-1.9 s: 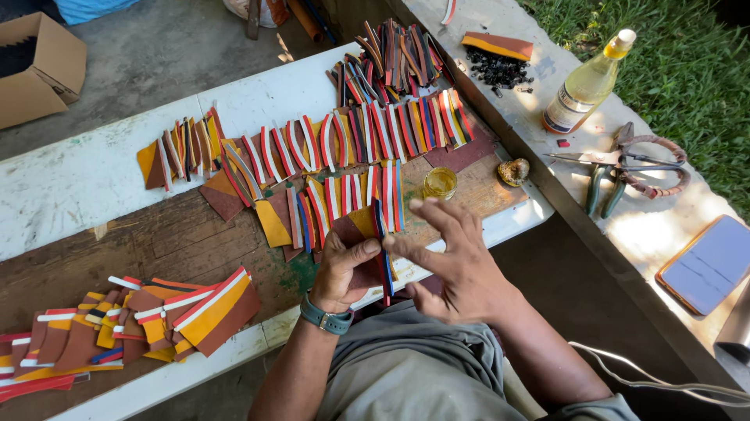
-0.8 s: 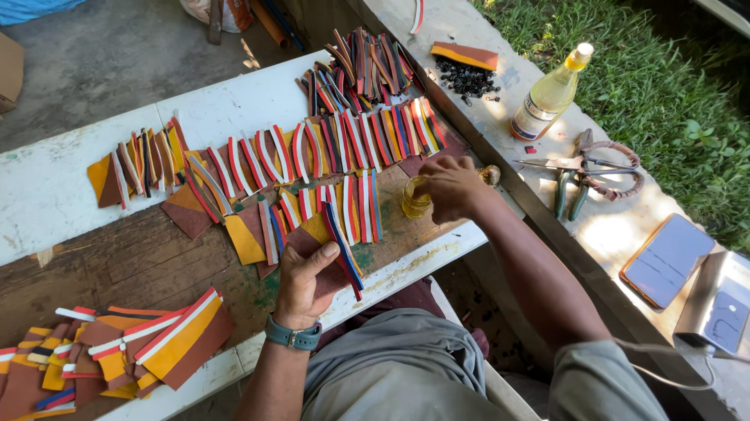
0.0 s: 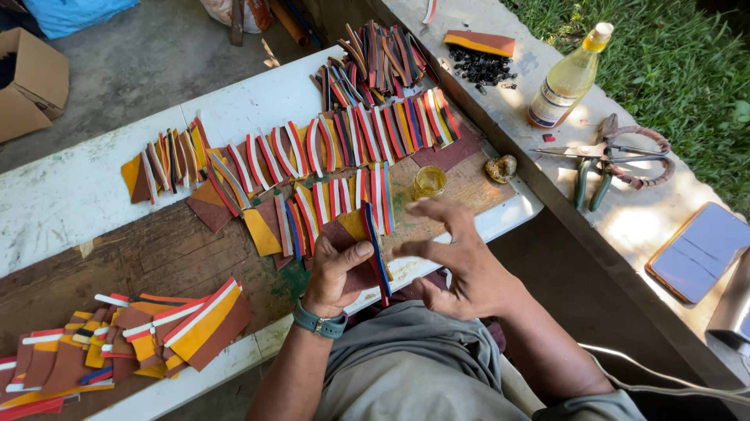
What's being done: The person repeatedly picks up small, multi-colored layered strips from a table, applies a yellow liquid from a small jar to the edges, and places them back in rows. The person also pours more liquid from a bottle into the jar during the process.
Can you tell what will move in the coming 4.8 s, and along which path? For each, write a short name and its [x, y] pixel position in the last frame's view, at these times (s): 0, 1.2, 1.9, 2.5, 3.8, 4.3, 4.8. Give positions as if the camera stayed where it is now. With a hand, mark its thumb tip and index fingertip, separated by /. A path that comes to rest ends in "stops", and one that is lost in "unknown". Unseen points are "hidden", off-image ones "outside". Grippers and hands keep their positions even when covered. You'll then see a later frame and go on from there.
brown and yellow layered strip with blue and red edge: [361, 243] [349, 228] [340, 232] [327, 221] [337, 235] [338, 234] [346, 241]
left hand: [368, 244]/[373, 222] [371, 248]/[368, 215] [360, 253]/[353, 220] [345, 246]/[341, 220] [355, 256]/[351, 228] [354, 256]/[350, 222] [358, 263]/[359, 237]
right hand: [413, 285]/[396, 247] [389, 268]/[406, 216] [403, 270]/[402, 228] [461, 197]/[429, 186] [402, 296]/[384, 267] [402, 312]/[382, 283] [393, 301]/[375, 261]

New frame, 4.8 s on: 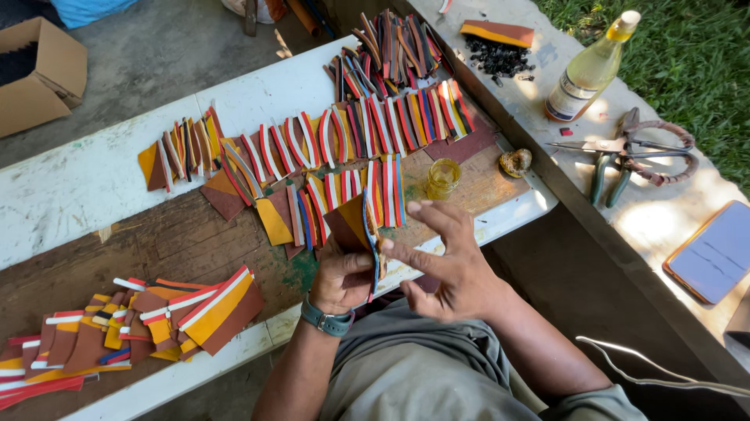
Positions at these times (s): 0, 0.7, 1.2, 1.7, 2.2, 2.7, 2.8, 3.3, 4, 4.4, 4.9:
brown and yellow layered strip with blue and red edge: [357, 234] [321, 238] [207, 203] [220, 200] stops
brown and yellow layered strip with white and red edge: [159, 166] [159, 166] [159, 166] [159, 166] [166, 167] [168, 165] [128, 158] [366, 250] [394, 233] [376, 235] [378, 239]
left hand: [369, 256]/[371, 231] [329, 257]/[330, 220] [199, 210]/[198, 198] [212, 206]/[176, 197] [191, 185]/[166, 174] [152, 181]/[153, 179] [111, 178]/[112, 175] [337, 235]/[346, 230] [383, 222]/[382, 217] [369, 223]/[364, 224] [371, 226]/[368, 221]
right hand: [405, 293]/[388, 254] [413, 251]/[411, 200] [416, 254]/[418, 204] [396, 264]/[391, 216] [387, 262]/[384, 214] [396, 262]/[395, 216] [400, 257]/[400, 214] [439, 231]/[451, 175] [407, 243]/[433, 183] [457, 208]/[443, 183] [470, 197]/[437, 181]

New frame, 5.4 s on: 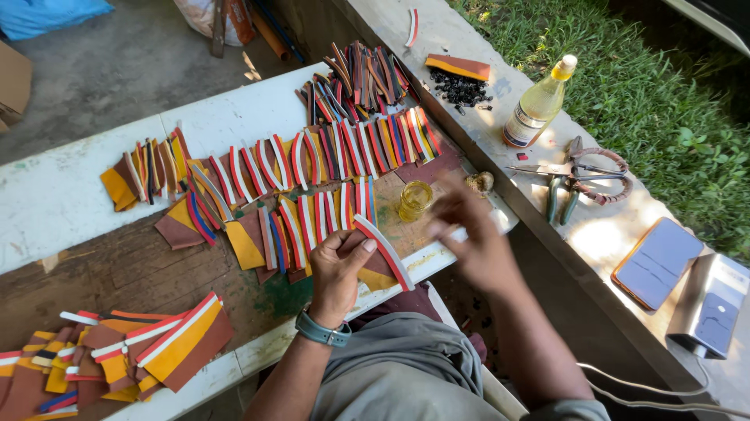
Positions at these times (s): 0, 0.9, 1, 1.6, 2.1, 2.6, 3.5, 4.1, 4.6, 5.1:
brown and yellow layered strip with white and red edge: [377, 256] [361, 258] [361, 264] [367, 301] [360, 306] [361, 303] [344, 290] [367, 282] [372, 284] [361, 254]
left hand: [370, 243]/[368, 239] [344, 241]/[341, 237] [344, 244]/[343, 239] [359, 267]/[366, 257] [356, 269]/[365, 261] [355, 267]/[360, 259] [331, 261]/[335, 252] [355, 252]/[361, 245] [359, 250]/[364, 244] [345, 237]/[346, 223]
right hand: [425, 232]/[438, 180] [376, 269]/[391, 221] [378, 277]/[388, 226] [387, 279]/[376, 238] [392, 281]/[385, 236] [388, 307]/[375, 267] [435, 232]/[413, 213] [435, 287]/[411, 246] [409, 297]/[384, 263] [379, 277]/[396, 220]

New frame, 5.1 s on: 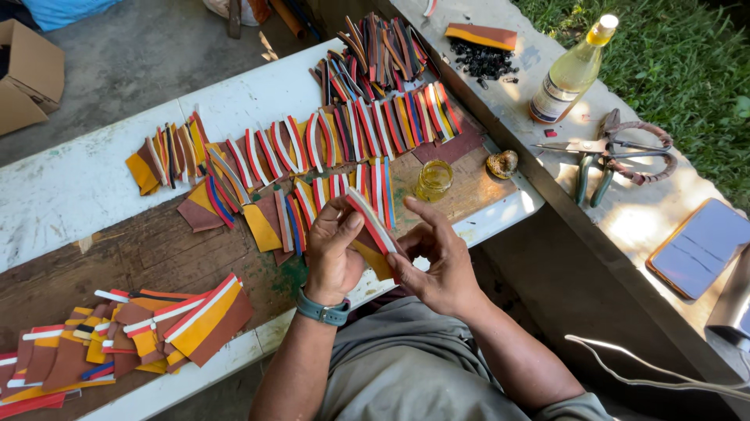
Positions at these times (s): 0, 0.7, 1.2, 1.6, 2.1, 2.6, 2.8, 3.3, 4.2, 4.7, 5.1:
brown and yellow layered strip with white and red edge: [373, 234] [361, 236] [362, 237] [349, 223] [351, 228] [338, 222] [335, 218] [351, 217] [359, 217] [363, 224] [352, 219]
left hand: [358, 217]/[359, 203] [361, 240]/[363, 222] [361, 238]/[364, 214] [350, 223]/[346, 208] [356, 226]/[352, 208] [351, 231]/[344, 211] [346, 227]/[339, 207] [357, 229]/[358, 207] [364, 229]/[368, 214] [374, 236]/[371, 212] [363, 229]/[359, 209]
right hand: [393, 258]/[410, 199] [400, 292]/[387, 245] [390, 286]/[381, 237] [379, 271]/[404, 213] [393, 258]/[409, 200] [452, 209]/[436, 171] [464, 196]/[433, 181] [459, 242]/[433, 204] [420, 291]/[400, 259] [404, 276]/[392, 220] [419, 288]/[400, 257]

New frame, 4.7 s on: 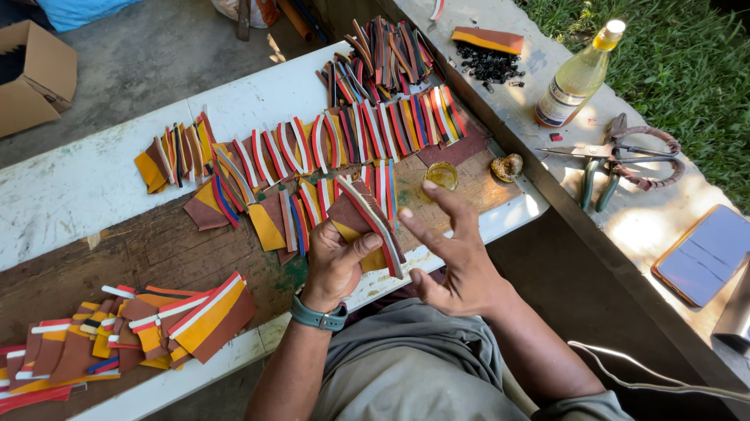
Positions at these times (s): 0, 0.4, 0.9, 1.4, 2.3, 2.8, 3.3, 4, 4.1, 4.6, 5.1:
brown and yellow layered strip with white and red edge: [366, 226] [355, 221] [366, 227] [359, 221] [349, 217] [342, 214] [340, 220] [356, 211] [358, 215] [365, 225] [368, 241]
left hand: [377, 238]/[374, 214] [366, 231]/[362, 210] [377, 242]/[375, 222] [369, 234]/[367, 215] [360, 224]/[355, 204] [354, 225]/[352, 210] [349, 230]/[347, 212] [363, 222]/[362, 204] [367, 225]/[366, 207] [371, 239]/[374, 222] [375, 253]/[378, 228]
right hand: [406, 279]/[394, 222] [421, 292]/[402, 260] [411, 282]/[399, 234] [403, 286]/[396, 247] [405, 270]/[389, 232] [459, 207]/[454, 180] [458, 211]/[433, 194] [429, 294]/[396, 268] [427, 273]/[394, 243] [424, 279]/[398, 241] [409, 273]/[388, 225]

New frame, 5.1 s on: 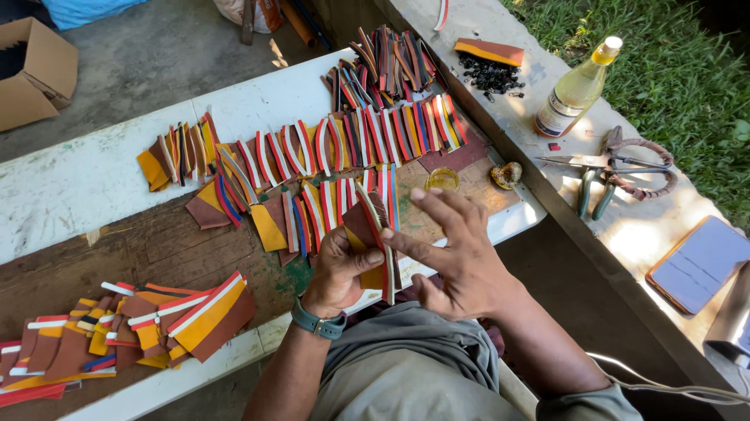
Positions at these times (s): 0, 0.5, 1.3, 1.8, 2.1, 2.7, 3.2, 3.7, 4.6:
brown and yellow layered strip with white and red edge: [371, 242] [369, 234] [353, 232] [355, 243] [360, 269] [359, 254] [175, 227] [187, 205] [225, 215]
glass bottle with label and yellow neck: [573, 94] [573, 94] [573, 94] [573, 94] [573, 94] [573, 94] [573, 94] [573, 94] [587, 86]
left hand: [379, 254]/[382, 230] [373, 250]/[376, 231] [361, 244]/[361, 225] [357, 255]/[362, 228] [362, 278]/[371, 234] [369, 263]/[366, 221] [183, 229]/[173, 206] [184, 207]/[182, 198] [219, 178]/[203, 175]
right hand: [413, 274]/[393, 226] [421, 285]/[401, 242] [399, 297]/[383, 249] [405, 317]/[386, 279] [396, 266]/[379, 230] [408, 269]/[385, 237] [485, 237]/[480, 196] [450, 233]/[449, 196] [555, 96]/[640, 50]

